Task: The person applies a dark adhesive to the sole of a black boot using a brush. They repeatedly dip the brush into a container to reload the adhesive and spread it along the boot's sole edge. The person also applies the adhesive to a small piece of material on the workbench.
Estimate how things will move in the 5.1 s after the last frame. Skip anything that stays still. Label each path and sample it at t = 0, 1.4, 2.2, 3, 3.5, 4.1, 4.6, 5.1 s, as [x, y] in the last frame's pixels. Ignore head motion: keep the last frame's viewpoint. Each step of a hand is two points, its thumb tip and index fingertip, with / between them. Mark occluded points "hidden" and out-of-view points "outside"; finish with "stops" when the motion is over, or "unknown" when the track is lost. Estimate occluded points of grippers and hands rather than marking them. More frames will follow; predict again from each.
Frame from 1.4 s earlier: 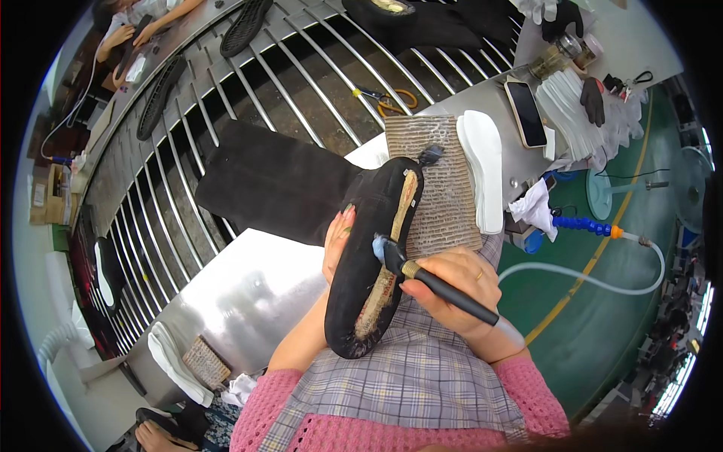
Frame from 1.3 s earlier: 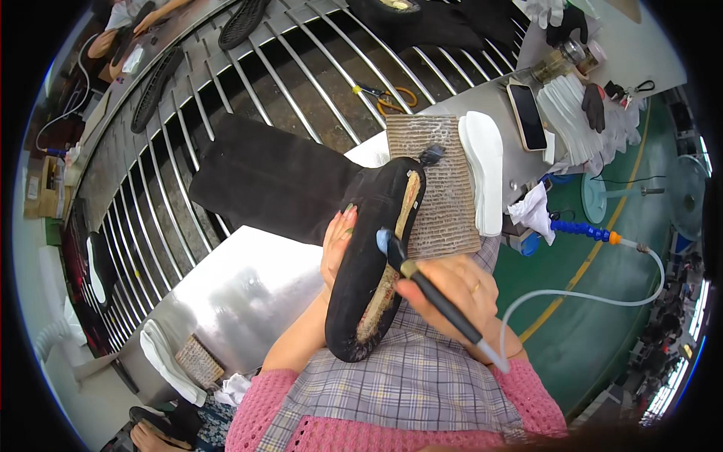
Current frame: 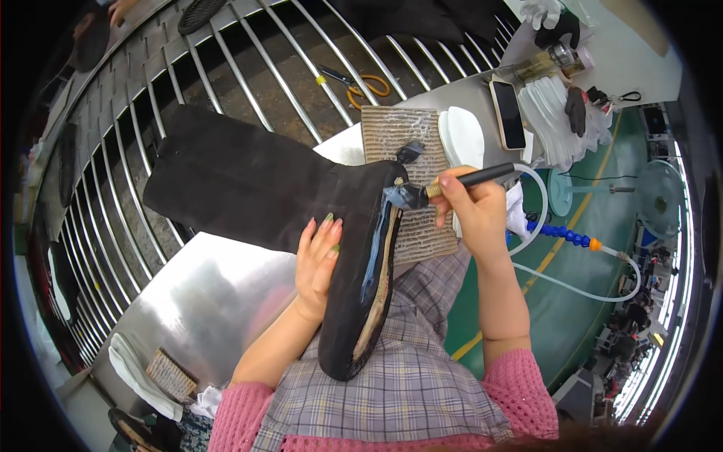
tall black suede boot: [303, 215] hidden [309, 200] [309, 199] [311, 196] [312, 197] [309, 201] [312, 193]
black glue brush with hose: [458, 184] [460, 206] [459, 255] [469, 241] [448, 318] [481, 272] [480, 310] [465, 356]
right hand: [444, 179]/[434, 183] [432, 220]/[433, 210] [420, 274]/[432, 247] [439, 257]/[443, 242] [413, 323]/[437, 295] [443, 278]/[455, 262] [436, 320]/[453, 296] [428, 358]/[459, 337]

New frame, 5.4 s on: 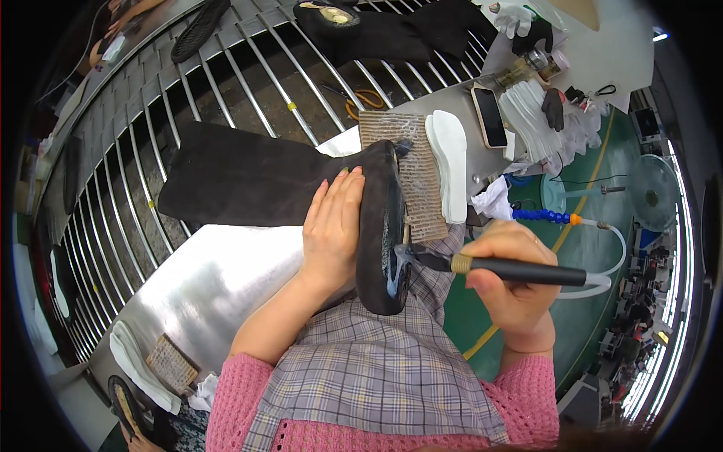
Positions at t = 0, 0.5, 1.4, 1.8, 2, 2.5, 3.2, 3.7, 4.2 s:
tall black suede boot: [307, 186] [309, 184] [313, 158] [293, 143] [293, 142] [297, 127] [336, 104] [274, 134] [242, 154]
black glue brush with hose: [497, 268] [507, 288] [529, 208] [528, 99] [527, 86] [525, 85] [500, 115] [515, 147] [513, 154]
left hand: [356, 214]/[357, 174] [366, 205]/[364, 161] [387, 173]/[381, 131] [385, 149]/[382, 124] [387, 148]/[384, 124] [394, 137]/[397, 107] [396, 136]/[361, 98] [238, 147]/[214, 119] [146, 135]/[211, 91]
right hand: [451, 285]/[468, 257] [455, 295]/[469, 267] [474, 210]/[492, 182] [472, 104]/[483, 87] [470, 95]/[482, 81] [485, 88]/[490, 73] [483, 114]/[481, 105] [510, 141]/[505, 131] [502, 148]/[498, 145]

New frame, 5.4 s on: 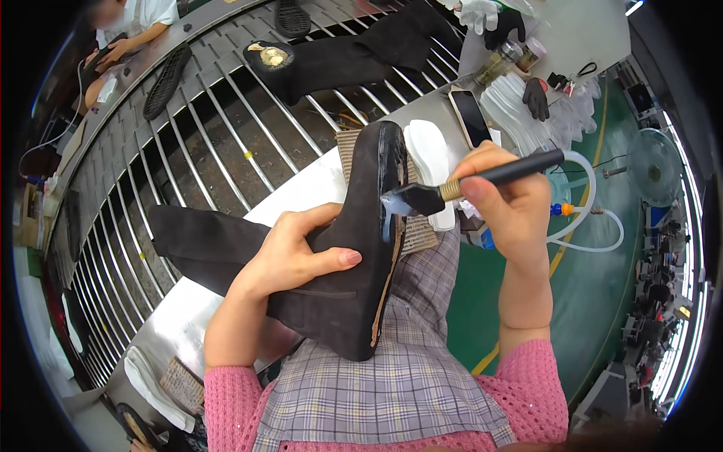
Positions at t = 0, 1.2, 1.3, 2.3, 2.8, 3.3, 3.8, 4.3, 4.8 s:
tall black suede boot: [316, 277] [339, 264] [338, 257] [348, 253] [354, 251] [353, 245] [351, 243] [359, 237] [359, 232]
black glue brush with hose: [480, 181] [485, 197] [482, 228] [495, 271] [495, 269] [496, 233] [492, 287] [498, 256] [497, 245]
left hand: [358, 259]/[352, 223] [360, 226]/[374, 215] [357, 213]/[375, 208] [387, 206]/[387, 194] [392, 199]/[389, 193] [379, 176]/[387, 188] [377, 159]/[389, 184] [390, 162]/[395, 185] [378, 150]/[392, 171]
right hand: [457, 189]/[456, 181] [460, 197]/[465, 184] [448, 230]/[460, 210] [456, 274]/[473, 249] [456, 270]/[477, 248] [465, 244]/[475, 228] [455, 291]/[472, 268] [467, 265]/[478, 247] [460, 259]/[474, 241]

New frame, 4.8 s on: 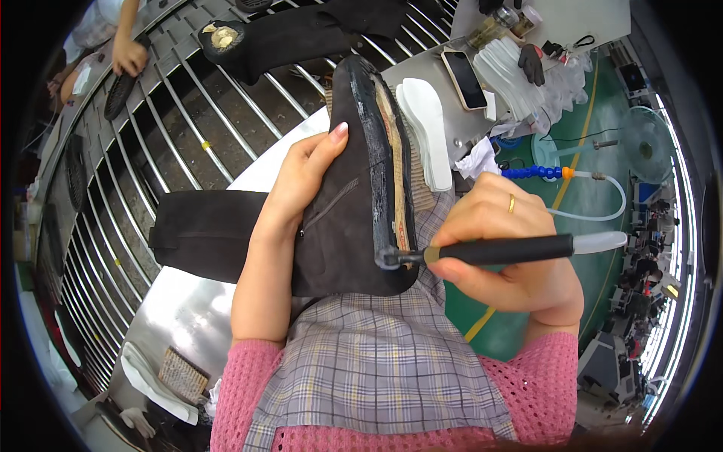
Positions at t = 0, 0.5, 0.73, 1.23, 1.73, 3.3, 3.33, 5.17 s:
tall black suede boot: [323, 220] [320, 207] [319, 202] [302, 202] [290, 194] [317, 171] [322, 168] [327, 152]
black glue brush with hose: [483, 252] [465, 222] [462, 223] [397, 145] [408, 112] [463, 163] [467, 142] [490, 88]
left hand: [340, 124]/[361, 146] [329, 114]/[360, 125] [321, 108]/[354, 113] [306, 97]/[354, 102] [286, 103]/[340, 98] [286, 100]/[351, 83] [290, 105]/[354, 88] [290, 111]/[349, 98]
right hand: [436, 267]/[454, 246] [421, 243]/[437, 223] [425, 238]/[432, 220] [369, 185]/[385, 168] [384, 156]/[379, 144] [418, 153]/[424, 137] [423, 147]/[426, 130] [479, 80]/[476, 85]

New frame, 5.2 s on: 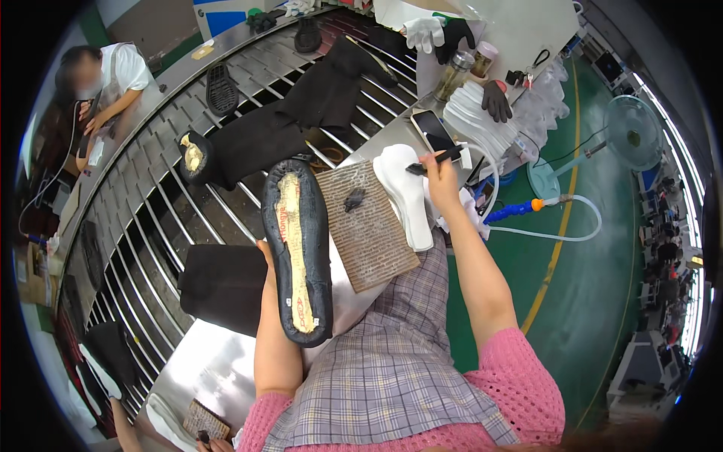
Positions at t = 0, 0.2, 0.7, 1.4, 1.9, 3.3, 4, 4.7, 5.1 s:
tall black suede boot: [282, 266] [284, 268] [282, 269] [288, 265] [281, 281] [275, 269] [48, 336] [125, 292] [138, 279]
black glue brush with hose: [437, 159] [436, 168] [404, 195] [469, 181] [408, 217] [481, 290] [490, 205] [459, 205] [467, 203]
white insole: [407, 194] [408, 192] [408, 186] [415, 191] [328, 298] [293, 201] hidden [134, 251] [135, 262]
left hand: [246, 236]/[296, 213] [249, 231]/[298, 208] [253, 225]/[302, 201] [261, 218]/[309, 195] [282, 227]/[328, 208] [243, 200]/[285, 175] unknown
right hand: [424, 156]/[424, 160] [421, 167]/[424, 163] [400, 191]/[406, 187] [451, 179]/[448, 174] [408, 206]/[389, 208] [450, 305]/[450, 280] [486, 199]/[477, 191] [450, 202]/[445, 196] [456, 197]/[458, 191]

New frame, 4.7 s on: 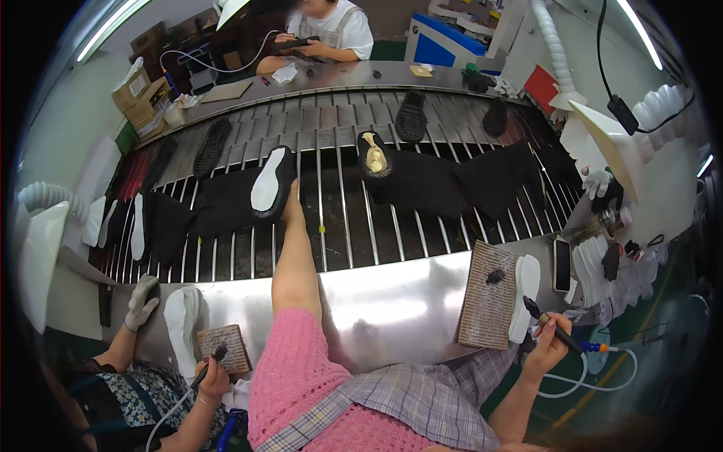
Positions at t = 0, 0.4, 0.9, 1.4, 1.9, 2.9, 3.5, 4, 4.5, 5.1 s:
tall black suede boot: [232, 201] [246, 201] [279, 211] stops
black glue brush with hose: [554, 327] [553, 330] [531, 328] [534, 323] [542, 326] [556, 321] stops
white insole: [268, 181] [254, 187] [276, 205] stops
small black brush head: [495, 277] [495, 277] [495, 277] [496, 286] [502, 300] [511, 301] [520, 297] [516, 282] [526, 298] [531, 308]
left hand: [296, 178]/[286, 182] [281, 189]/[279, 206] [471, 285]/[467, 271] [484, 282]/[479, 279] [487, 294]/[486, 289] [494, 295]/[496, 294] [500, 297]/[499, 287] [496, 286]/[494, 275] [510, 298]/[507, 292] [516, 299]/[512, 297]
right hand: [550, 321]/[548, 316] [548, 322]/[552, 318] [524, 319]/[527, 315] [527, 317]/[529, 313] [535, 316]/[533, 315] [549, 316]/[547, 312] [555, 318]/[551, 316] [558, 320]/[551, 318] [549, 319]/[551, 317] [547, 325]/[549, 319]

